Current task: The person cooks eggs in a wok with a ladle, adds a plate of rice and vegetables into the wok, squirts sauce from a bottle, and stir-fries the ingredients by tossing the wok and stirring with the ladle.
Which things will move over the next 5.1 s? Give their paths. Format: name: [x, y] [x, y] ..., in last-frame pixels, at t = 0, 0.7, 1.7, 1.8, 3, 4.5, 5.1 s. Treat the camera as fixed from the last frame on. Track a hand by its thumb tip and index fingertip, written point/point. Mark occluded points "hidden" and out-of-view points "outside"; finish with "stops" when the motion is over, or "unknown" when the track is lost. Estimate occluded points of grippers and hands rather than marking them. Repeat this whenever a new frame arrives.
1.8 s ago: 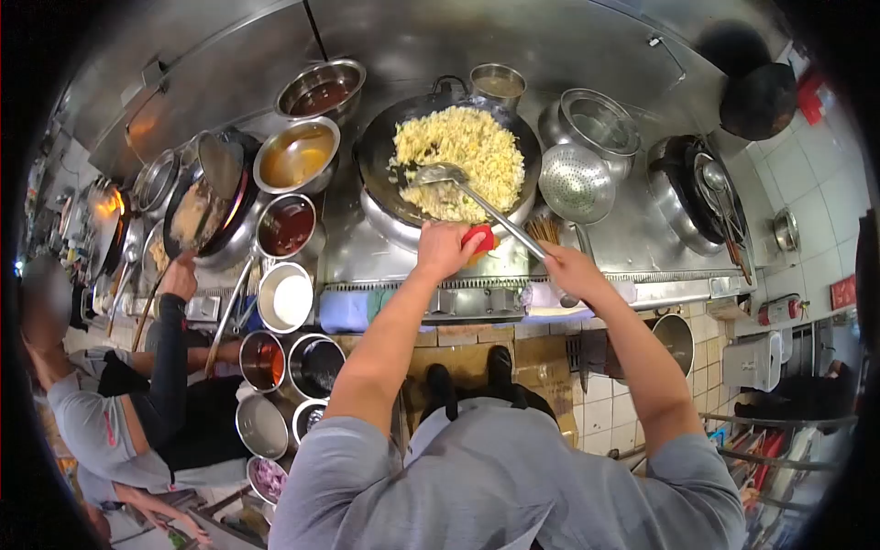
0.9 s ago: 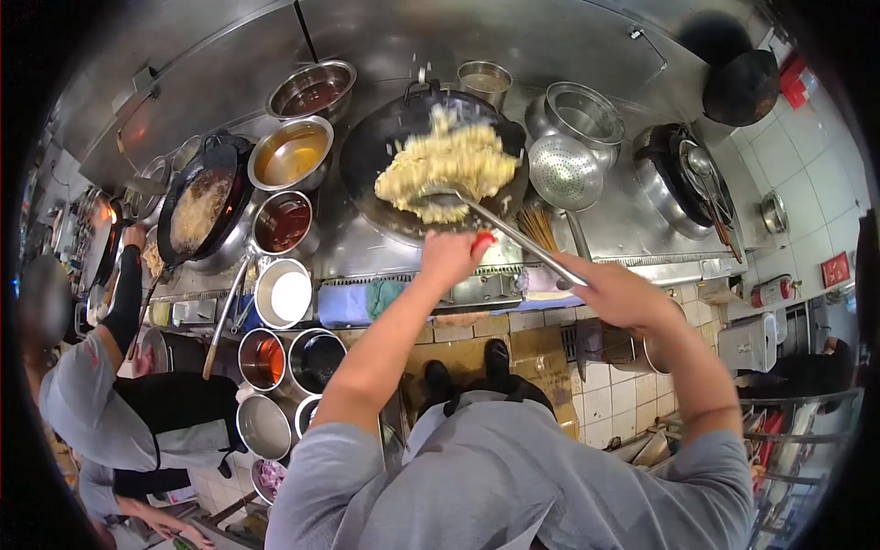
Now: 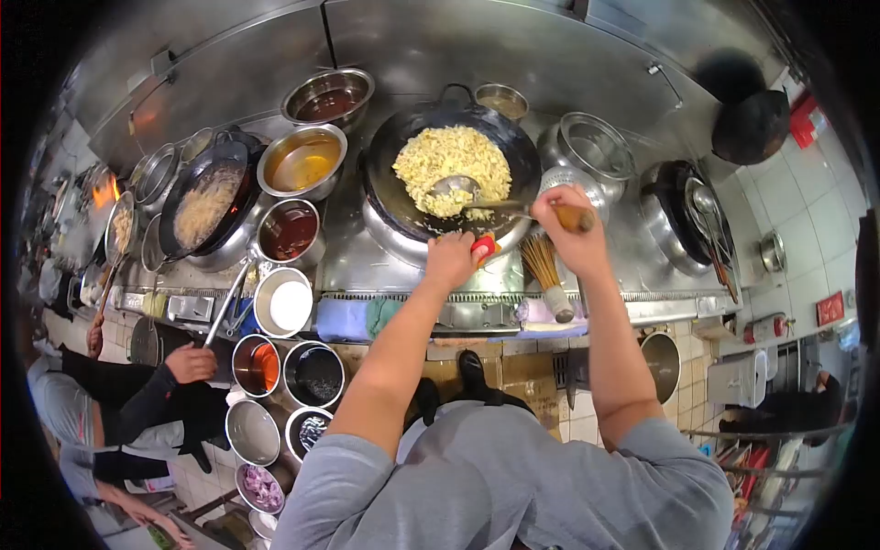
black wok of egg fried rice: [452, 172] [455, 167] [464, 169] [463, 170] [462, 212] [459, 234] [464, 195]
long metal ladle with wooden grip: [506, 206] [497, 114] [486, 117] [495, 128] [501, 176] [534, 215] [541, 194]
left hand: [485, 248]/[469, 243] [485, 253]/[467, 253] [484, 250]/[464, 249] [483, 248]/[463, 248] [519, 255]/[497, 259] [507, 319]/[485, 319] [521, 258]/[501, 260]
right hand: [543, 205]/[547, 197] [498, 30]/[511, 47] [511, 24]/[507, 36] [491, 29]/[494, 39] [566, 35]/[566, 50] [567, 117]/[578, 135] [596, 96]/[608, 118]

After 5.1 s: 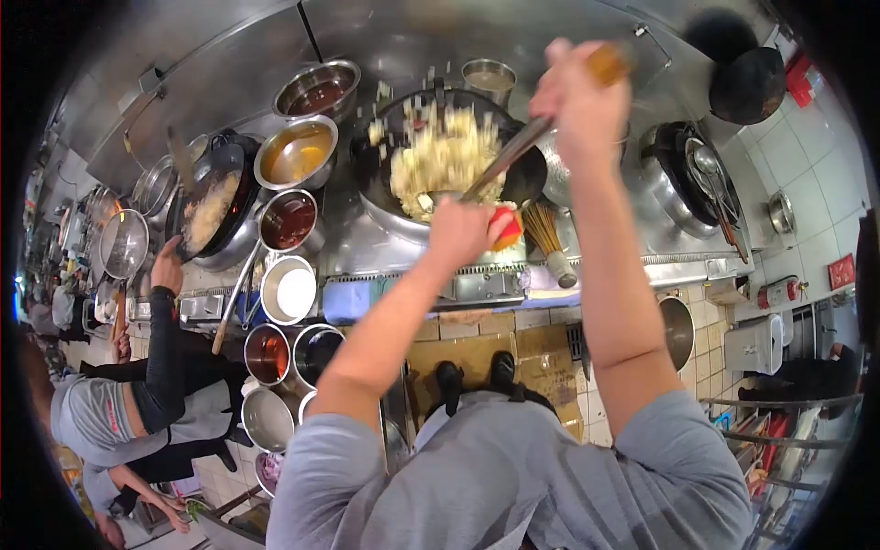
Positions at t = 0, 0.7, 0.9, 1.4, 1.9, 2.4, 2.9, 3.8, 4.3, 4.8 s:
black wok of egg fried rice: [448, 165] [454, 204] [448, 165] [444, 166] [452, 182] [444, 199] [441, 166] [443, 144] stops
long metal ladle with wooden grip: [512, 148] [522, 176] [489, 160] [480, 158] [480, 155] [494, 154] [491, 99] [469, 92] [469, 99] [472, 73]
left hand: [511, 221]/[492, 226] [515, 291]/[496, 291] [510, 231]/[493, 237] [504, 251]/[492, 254] [503, 281]/[488, 281] [508, 291]/[496, 280] [499, 252]/[484, 254] [472, 224]/[459, 222] stops
right hand: [553, 45]/[569, 65] [550, 64]/[569, 81] [531, 73]/[544, 88] [525, 96]/[537, 107] [539, 99]/[552, 115] [568, 83]/[575, 98] [565, 2]/[566, 27] [470, 37]/[486, 57] [480, 24]/[492, 38] outside/[502, 9]

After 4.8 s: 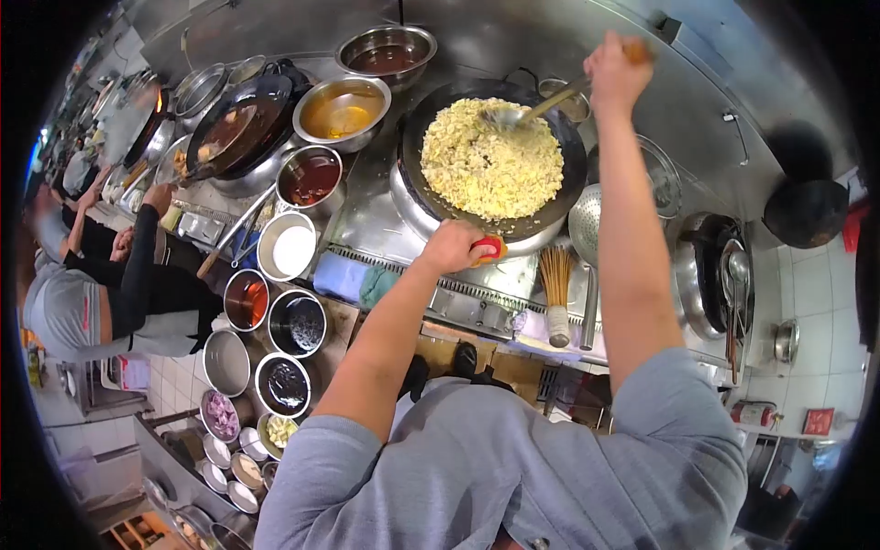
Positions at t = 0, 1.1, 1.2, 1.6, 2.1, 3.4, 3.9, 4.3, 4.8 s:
long metal ladle with wooden grip: [550, 102] [546, 143] [579, 154] [526, 158] [511, 138] [510, 110] [562, 122] [507, 160] [539, 165]
left hand: [493, 249]/[478, 242] [500, 255]/[479, 249] [497, 254]/[478, 246] [497, 253]/[479, 246] [497, 255]/[477, 247] [496, 256]/[478, 248] [506, 256]/[487, 251] [499, 250]/[485, 247] [512, 261]/[492, 260]
right hand: [603, 32]/[609, 47] [586, 80]/[591, 105] [639, 77]/[643, 101] [551, 117]/[559, 135] [529, 59]/[544, 85] [545, 38]/[557, 57] [583, 19]/[592, 37] [538, 91]/[548, 114] [616, 64]/[625, 80]

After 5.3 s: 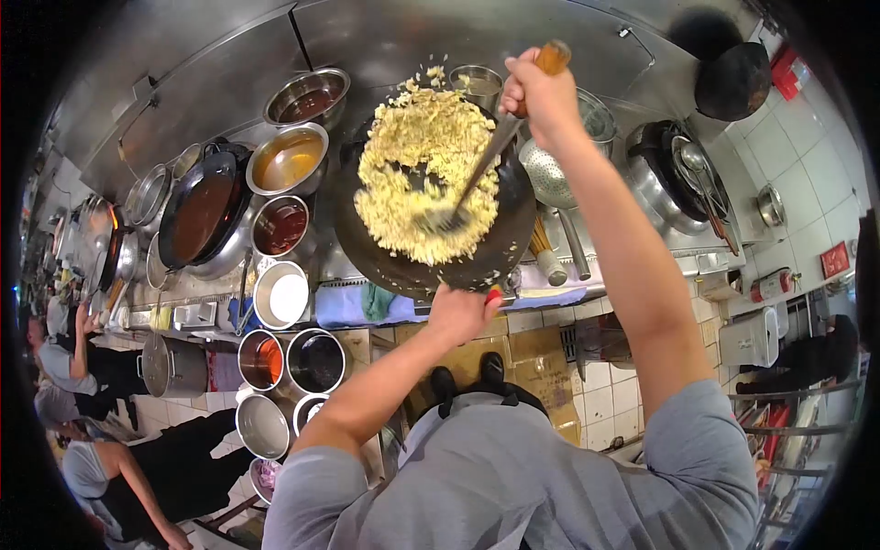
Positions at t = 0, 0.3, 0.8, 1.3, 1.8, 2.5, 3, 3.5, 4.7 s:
black wok of egg fried rice: [435, 203] [431, 178] [437, 205] [431, 197] [431, 175] [441, 201] [439, 203] [439, 179] [429, 155]
long metal ladle with wooden grip: [488, 155] [472, 154] [492, 164] [503, 161] [500, 146] [492, 159] [498, 172] [516, 154] [446, 119]
left hand: [498, 288]/[475, 289] [486, 270]/[468, 273] [499, 290]/[477, 288] [503, 255]/[474, 264] [496, 227]/[471, 237] [498, 287]/[478, 292] [508, 271]/[486, 278] [508, 233]/[484, 241] [462, 227]/[452, 220]
right hand: [514, 48]/[526, 61] [500, 71]/[511, 83] [519, 66]/[528, 81] [537, 43]/[551, 60] [536, 43]/[546, 62] [525, 84]/[537, 95] [542, 58]/[557, 78] [553, 57]/[565, 78] [497, 18]/[502, 34]

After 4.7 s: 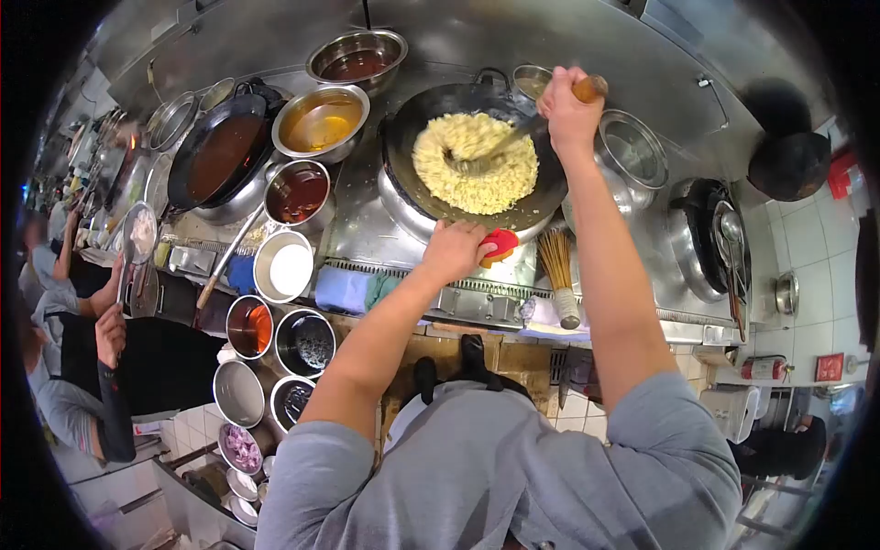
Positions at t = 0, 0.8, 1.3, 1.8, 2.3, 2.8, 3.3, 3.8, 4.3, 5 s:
long metal ladle with wooden grip: [512, 137] [550, 97] [530, 105] [507, 93] [545, 134] [528, 117] [542, 150] [515, 222] [524, 206] [531, 209]
right hand: [603, 41]/[603, 62] [569, 25]/[581, 47] [536, 13]/[548, 29] [520, 9]/[532, 24] [562, 73]/[579, 92] [555, 25]/[564, 42] [572, 83]/[581, 102] [550, 296]/[533, 289] [557, 266]/[559, 235] [553, 258]/[545, 248]

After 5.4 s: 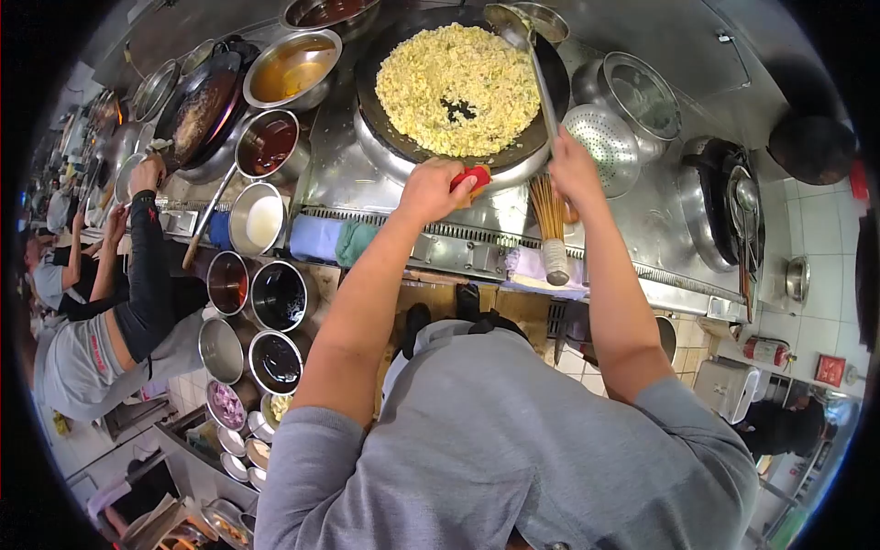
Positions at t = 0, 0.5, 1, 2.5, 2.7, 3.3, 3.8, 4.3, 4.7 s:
black wok of egg fried rice: [462, 91] [457, 90] [454, 95] [444, 107] [445, 92] [456, 91] [451, 105] [443, 154] [433, 134]
long metal ladle with wooden grip: [542, 89] [525, 159] [497, 157] [501, 210] [567, 179] [526, 114] [543, 208] [492, 159] [542, 248]
left hand: [474, 182]/[458, 180] [470, 182]/[455, 179] [477, 185]/[463, 183] [480, 211]/[461, 209] [471, 185]/[457, 181] [467, 179]/[451, 180] [487, 204]/[466, 204] [484, 266]/[465, 262] [495, 216]/[470, 215]
right hand: [550, 139]/[545, 134] [572, 234]/[569, 200] [549, 243]/[555, 202] [546, 314]/[549, 273] [605, 260]/[607, 228] [547, 189]/[550, 170] [614, 353]/[611, 290] [546, 263]/[534, 216] [628, 346]/[601, 291]

